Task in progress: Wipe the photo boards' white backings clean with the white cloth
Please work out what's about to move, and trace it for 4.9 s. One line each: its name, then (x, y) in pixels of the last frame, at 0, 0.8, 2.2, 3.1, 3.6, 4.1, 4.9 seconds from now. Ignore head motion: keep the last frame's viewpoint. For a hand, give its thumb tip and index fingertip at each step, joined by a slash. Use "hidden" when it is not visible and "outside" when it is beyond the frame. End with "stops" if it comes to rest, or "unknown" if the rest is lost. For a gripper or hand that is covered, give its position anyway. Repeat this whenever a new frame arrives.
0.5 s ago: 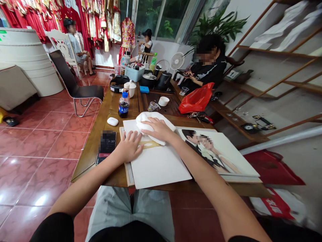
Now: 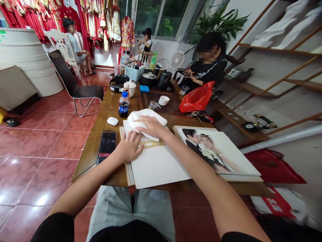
white cloth: (146, 124) (159, 134) (173, 159) (177, 156) (165, 155) (168, 145) (162, 138)
right hand: (135, 127)/(133, 121) (151, 143)/(147, 135) (159, 179)/(155, 164) (159, 169)/(158, 156) (148, 170)/(147, 155) (152, 151)/(153, 140) (149, 144)/(148, 134)

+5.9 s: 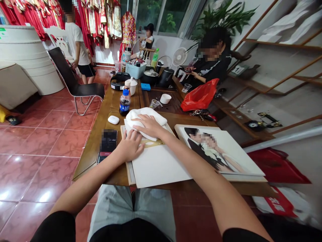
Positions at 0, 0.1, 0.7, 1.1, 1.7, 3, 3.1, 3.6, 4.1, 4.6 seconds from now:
white cloth: (144, 122) (143, 122) (160, 124) (162, 132) (166, 135) (164, 156) (159, 159) (184, 162) (157, 165) (185, 162)
right hand: (133, 126)/(131, 120) (132, 125)/(130, 121) (151, 127)/(148, 122) (154, 137)/(150, 130) (157, 137)/(155, 131) (149, 179)/(146, 163) (143, 187)/(140, 168) (167, 175)/(165, 161) (139, 195)/(137, 173) (164, 173)/(165, 160)

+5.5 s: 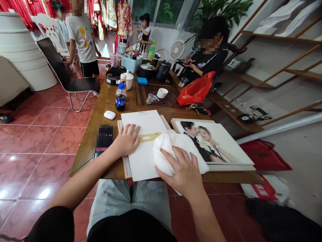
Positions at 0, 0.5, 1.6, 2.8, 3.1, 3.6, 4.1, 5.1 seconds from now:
white cloth: (177, 153) (159, 151) (163, 138) (152, 119) (137, 117) (150, 119) (156, 127) (166, 138)
right hand: (158, 164)/(159, 151) (141, 172)/(141, 155) (152, 141)/(152, 130) (139, 123)/(138, 116) (130, 117)/(126, 117) (140, 121)/(137, 117) (148, 135)/(144, 128) (159, 144)/(155, 135)

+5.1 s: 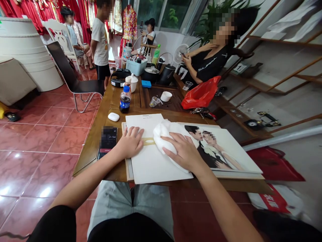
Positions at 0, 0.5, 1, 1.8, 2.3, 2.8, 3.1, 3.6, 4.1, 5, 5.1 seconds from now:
white cloth: (171, 141) (163, 144) (177, 152) (182, 156) (165, 159) (175, 160) (161, 160) (183, 156) (172, 155) (162, 157) (168, 158)
right hand: (163, 148)/(159, 138) (151, 163)/(147, 150) (162, 168)/(159, 154) (165, 170)/(163, 157) (147, 184)/(145, 166) (155, 177)/(155, 162) (142, 185)/(141, 166) (163, 166)/(162, 154) (152, 168)/(152, 154) (140, 181)/(141, 162) (146, 180)/(147, 161)

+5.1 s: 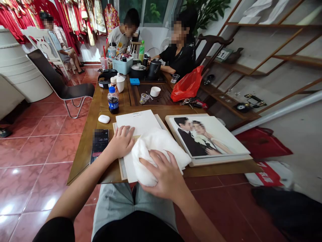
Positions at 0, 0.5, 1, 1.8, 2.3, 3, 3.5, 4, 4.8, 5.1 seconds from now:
white cloth: (157, 154) (169, 154) (255, 140) (223, 137) stops
dark bridal photo board with white backing and gold stand: (144, 141) (143, 141) (146, 141) (141, 142) (144, 143) (146, 144) (157, 141) (179, 135) (159, 143) (152, 146)
left hand: (134, 139)/(134, 129) (132, 138)/(134, 129) (133, 136)/(134, 128) (135, 114)/(134, 111) (136, 114)/(134, 115) (136, 112)/(135, 115) (138, 105)/(137, 109) (142, 101)/(140, 97) (119, 103)/(126, 105) (124, 109)/(127, 110)
right hand: (140, 179)/(139, 160) (154, 175)/(152, 159) (236, 161)/(253, 135) (192, 179)/(190, 174) (161, 175)/(153, 180) (162, 176)/(154, 184) (177, 172)/(172, 162) (201, 170)/(199, 160) (191, 180)/(179, 171) (175, 179)/(167, 173)

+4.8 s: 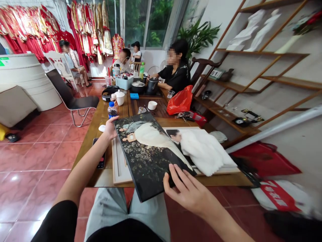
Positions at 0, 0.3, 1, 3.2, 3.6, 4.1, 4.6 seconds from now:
white cloth: (205, 151) (205, 151) (205, 151) (205, 151) (205, 151) (216, 144) (236, 138)
dark bridal photo board with white backing and gold stand: (149, 151) (144, 154) (142, 154) (141, 151) stops
light wedding couple portrait board: (198, 148) (198, 148) (198, 148) (197, 145) (197, 145) (206, 142) (218, 134)
left hand: (118, 115)/(124, 117) (122, 121)/(125, 121) (127, 123)/(126, 123) (180, 139)/(176, 136) unknown
right hand: (174, 184)/(165, 177) (162, 184)/(156, 179) (156, 183)/(151, 178) (211, 141)/(212, 139) (212, 143)/(214, 143) (222, 140)/(223, 142) (239, 130)/(238, 131)

